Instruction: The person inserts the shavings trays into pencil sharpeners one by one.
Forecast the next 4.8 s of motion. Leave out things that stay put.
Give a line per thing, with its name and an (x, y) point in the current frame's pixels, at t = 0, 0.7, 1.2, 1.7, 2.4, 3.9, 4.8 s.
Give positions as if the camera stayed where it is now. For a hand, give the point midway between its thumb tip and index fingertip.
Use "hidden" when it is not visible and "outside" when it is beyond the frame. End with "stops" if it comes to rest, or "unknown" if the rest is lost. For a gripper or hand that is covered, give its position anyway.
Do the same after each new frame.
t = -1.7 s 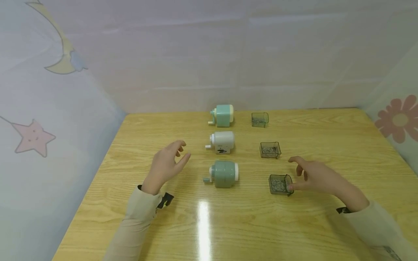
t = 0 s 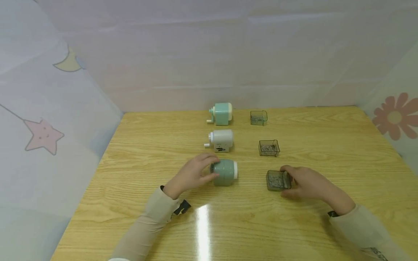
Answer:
dark green transparent shavings tray: (278, 181) (272, 179) (266, 178) (262, 178) (255, 178) (246, 177) (242, 176)
right hand: (285, 184) (278, 181) (273, 181) (269, 181) (263, 181) (252, 180) (249, 180)

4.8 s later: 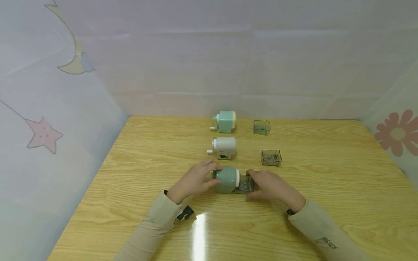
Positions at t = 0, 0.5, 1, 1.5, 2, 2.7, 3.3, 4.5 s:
right hand: (251, 188) (248, 188) (246, 187) (244, 187) (244, 187) (242, 186) (241, 186) (237, 184)

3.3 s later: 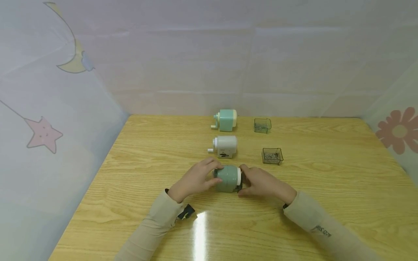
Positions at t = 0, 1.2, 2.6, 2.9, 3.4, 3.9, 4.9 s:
right hand: (242, 185) (238, 183) (240, 181) (250, 179) (267, 181) (277, 176) (282, 156)

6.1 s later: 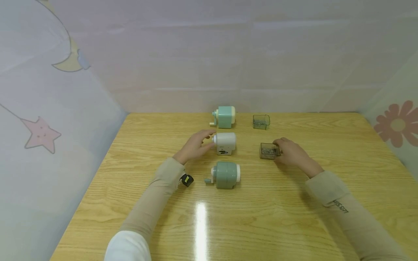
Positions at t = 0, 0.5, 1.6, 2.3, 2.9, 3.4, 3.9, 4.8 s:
smoky gray transparent shavings tray: (270, 151) (267, 150) (255, 149) (249, 149) (245, 149) (242, 148) (240, 147) (238, 147)
right hand: (278, 152) (275, 151) (263, 150) (257, 149) (253, 148) (250, 148) (248, 147) (244, 146)

